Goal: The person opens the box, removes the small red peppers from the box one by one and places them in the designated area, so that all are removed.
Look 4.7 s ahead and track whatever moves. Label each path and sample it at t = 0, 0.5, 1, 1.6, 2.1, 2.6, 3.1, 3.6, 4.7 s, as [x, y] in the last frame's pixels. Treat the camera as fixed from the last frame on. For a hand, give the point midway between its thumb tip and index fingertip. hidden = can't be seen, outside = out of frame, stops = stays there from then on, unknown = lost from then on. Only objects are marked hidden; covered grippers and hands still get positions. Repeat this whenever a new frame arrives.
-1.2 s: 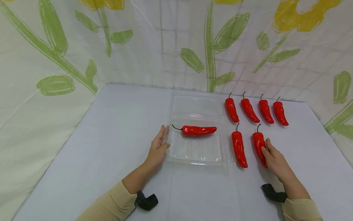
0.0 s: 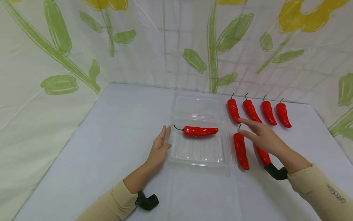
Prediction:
small red pepper: [200, 131] [200, 131] [199, 131] [199, 132] [197, 139] [197, 138] [196, 138] [201, 133] [249, 126]
right hand: [236, 126] [211, 130] [201, 131] [197, 134] [192, 137] [190, 138] [187, 136] [195, 131] [249, 121]

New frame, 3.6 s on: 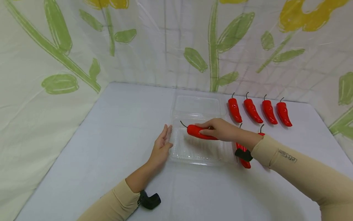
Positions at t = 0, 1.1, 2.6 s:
small red pepper: [203, 133] [251, 125] [288, 145]
right hand: [196, 130] [250, 120] [290, 138]

